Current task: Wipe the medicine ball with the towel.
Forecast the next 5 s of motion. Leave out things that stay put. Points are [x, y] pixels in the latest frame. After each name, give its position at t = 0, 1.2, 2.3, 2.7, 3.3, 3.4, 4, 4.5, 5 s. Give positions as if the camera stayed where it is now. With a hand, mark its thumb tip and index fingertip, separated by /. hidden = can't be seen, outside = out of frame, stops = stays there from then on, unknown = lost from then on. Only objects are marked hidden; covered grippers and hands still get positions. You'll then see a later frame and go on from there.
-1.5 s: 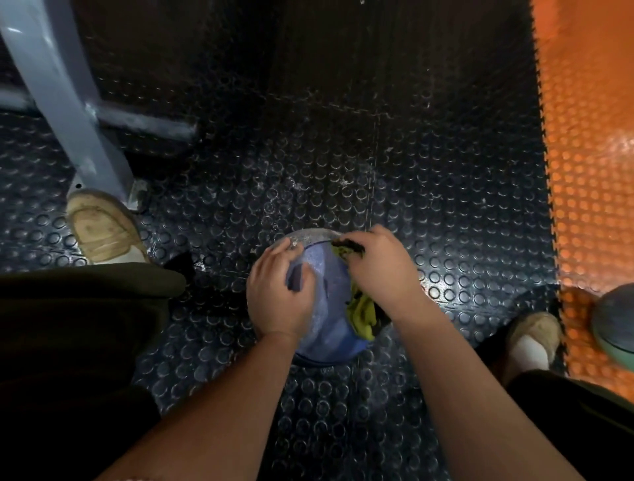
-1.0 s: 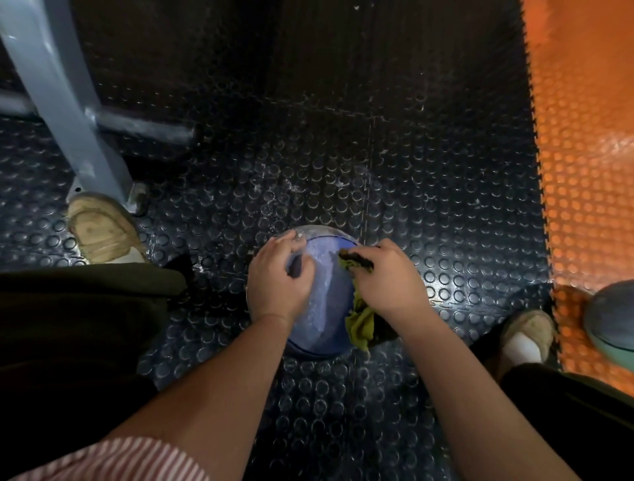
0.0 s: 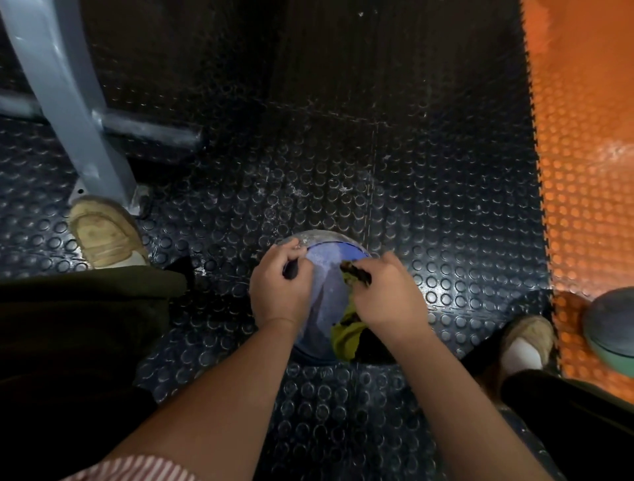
yellow-green and black towel: [353, 322] [358, 314] [349, 322] [355, 301] [347, 298] [340, 311] [332, 318] [327, 304] [328, 315]
left hand: [303, 257]/[309, 256] [318, 253]/[313, 240] [302, 248]/[309, 237] [309, 255]/[314, 242] [303, 250]/[308, 241] [300, 245]/[307, 235] [297, 247]/[305, 237] [298, 247]/[303, 242] [291, 247]/[298, 240]
right hand: [360, 273]/[347, 262] [361, 270]/[348, 255] [355, 285]/[343, 262] [357, 242]/[349, 224] [352, 242]/[350, 227] [354, 276]/[347, 263] [344, 289]/[341, 266] [339, 245]/[333, 230] [335, 258]/[331, 246]

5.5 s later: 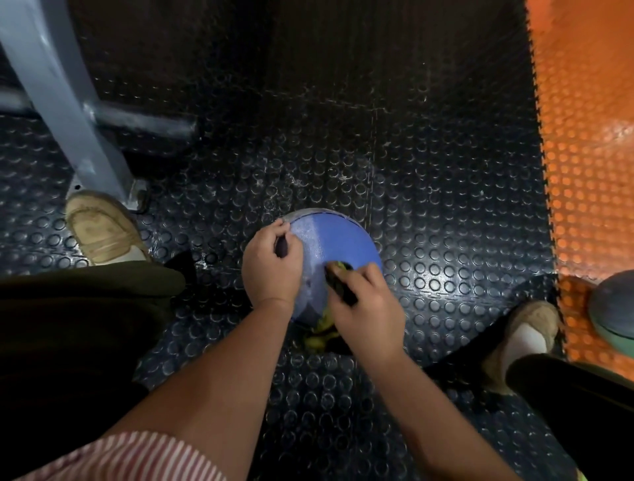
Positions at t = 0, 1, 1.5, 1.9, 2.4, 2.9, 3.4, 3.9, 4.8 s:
blue and gray medicine ball: [314, 275] [320, 272] [322, 275] [322, 275] [320, 268] stops
yellow-green and black towel: [328, 317] [325, 307] [326, 301] [335, 329] [333, 313] [348, 297] [340, 329] [337, 320] [333, 306]
left hand: [289, 234]/[291, 226] [309, 232]/[307, 232] [310, 240]/[308, 239] [308, 235]/[308, 247] [299, 222]/[306, 233] [350, 297]/[316, 213] [336, 309]/[317, 214] [334, 302]/[318, 211] [321, 298]/[314, 216]
right hand: [328, 282]/[329, 266] [335, 261]/[331, 241] [334, 239]/[332, 226] [341, 303]/[340, 284] [338, 290]/[340, 269] [349, 240]/[347, 227] [348, 314]/[346, 295] [344, 313]/[339, 295] [342, 248]/[339, 233]

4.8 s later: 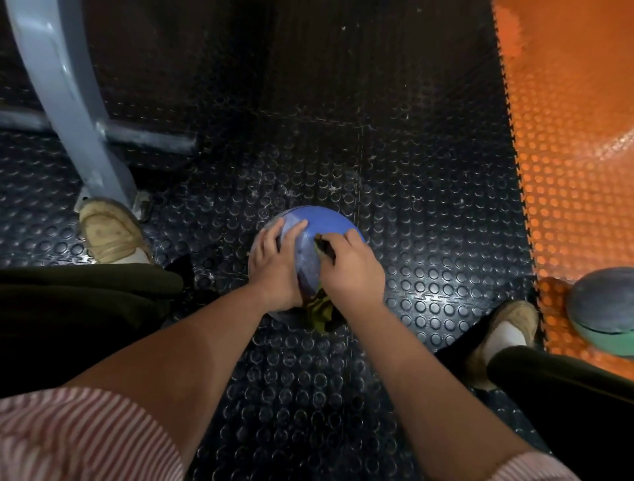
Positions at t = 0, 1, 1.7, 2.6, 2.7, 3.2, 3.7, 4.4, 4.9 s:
yellow-green and black towel: [319, 300] [341, 369] [323, 335] [310, 295] [313, 291] [324, 292] [314, 317] [311, 298] [310, 301]
left hand: [309, 294]/[301, 219] [322, 297]/[303, 211] [312, 306]/[287, 213] [297, 295]/[289, 216] [300, 293]/[289, 216] [310, 292]/[294, 215] [304, 285]/[293, 209] [305, 286]/[294, 211] [300, 281]/[289, 206]
right hand: [326, 246]/[324, 233] [339, 347]/[338, 330] [329, 338]/[320, 311] [321, 249]/[317, 233] [315, 227]/[316, 215] [334, 257]/[322, 243] [324, 295]/[312, 277] [324, 264]/[317, 255] [324, 276]/[313, 258]

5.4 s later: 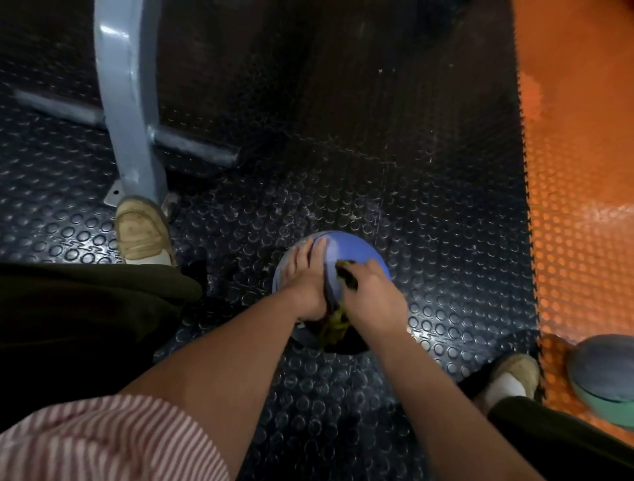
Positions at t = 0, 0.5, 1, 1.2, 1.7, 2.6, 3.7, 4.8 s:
blue and gray medicine ball: [333, 290] [338, 300] [344, 302] [341, 298] [341, 306] stops
yellow-green and black towel: [339, 317] [351, 311] [367, 310] [359, 316] [360, 324] [365, 319] [345, 318] [354, 334]
left hand: [327, 304]/[322, 233] [341, 332]/[336, 252] [356, 347]/[348, 252] [346, 315]/[337, 236] [345, 332]/[341, 248] [348, 351]/[338, 257] [341, 340]/[320, 255] [346, 333]/[339, 255]
right hand: [350, 280]/[337, 263] [360, 259]/[350, 257] [372, 257]/[364, 257] [373, 279]/[360, 265] [380, 280]/[365, 278] [378, 272]/[368, 264] [352, 276]/[347, 266] [362, 299]/[347, 278]

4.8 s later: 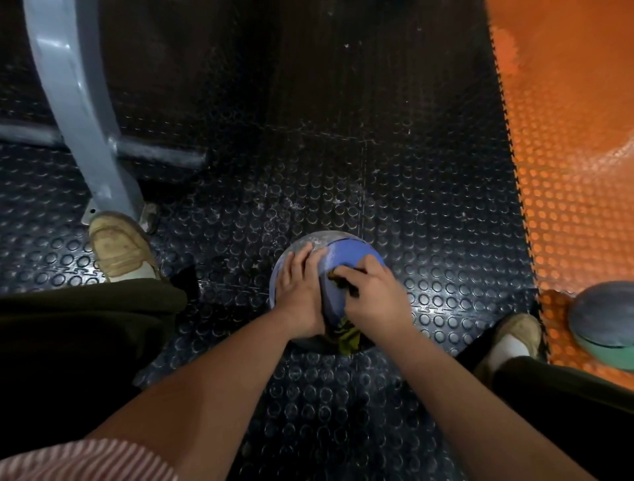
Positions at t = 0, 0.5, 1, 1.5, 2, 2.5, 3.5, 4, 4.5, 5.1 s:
blue and gray medicine ball: [330, 292] [331, 290] [329, 290] [334, 289] [334, 277] [334, 276] [331, 280] [331, 283] [335, 280] [335, 273]
yellow-green and black towel: [345, 319] [356, 289] [358, 287] [367, 302] [342, 307] [344, 327] [340, 319] [337, 314] [337, 296] [343, 293]
left hand: [338, 319]/[322, 242] [348, 328]/[316, 239] [342, 331]/[313, 242] [342, 337]/[330, 239] [331, 298]/[321, 223] [338, 299]/[323, 223] [333, 305]/[317, 230] [329, 307]/[321, 234] [327, 300]/[321, 228] [332, 288]/[320, 219]
right hand: [348, 284]/[331, 264] [361, 242]/[350, 228] [354, 232]/[352, 232] [370, 250]/[367, 240] [354, 272]/[349, 255] [345, 302]/[339, 286] [339, 306]/[335, 288] [336, 298]/[331, 282] [344, 254]/[343, 240] [350, 260]/[348, 243]

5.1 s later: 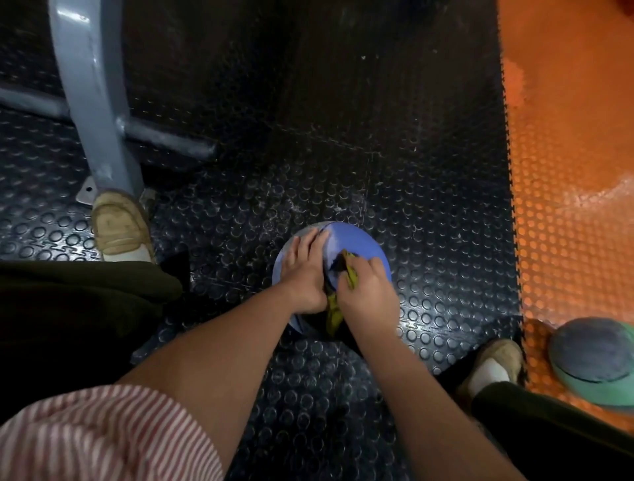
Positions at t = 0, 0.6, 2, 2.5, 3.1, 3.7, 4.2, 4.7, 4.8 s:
yellow-green and black towel: [338, 301] [332, 296] [340, 323] [337, 307] [331, 328] [351, 333] [333, 321] [326, 293] [322, 304]
left hand: [327, 295]/[323, 225] [326, 301]/[323, 226] [329, 308]/[321, 223] [326, 307]/[317, 223] [318, 299]/[309, 224] [333, 310]/[314, 223] [322, 298]/[313, 225] [335, 290]/[317, 230] [321, 284]/[313, 227]
right hand: [349, 269]/[348, 252] [344, 257]/[345, 241] [332, 325]/[330, 312] [343, 293]/[347, 277] [334, 313]/[332, 305] [352, 320]/[345, 303] [336, 308]/[329, 293] [331, 255]/[331, 242] [329, 280]/[323, 272]

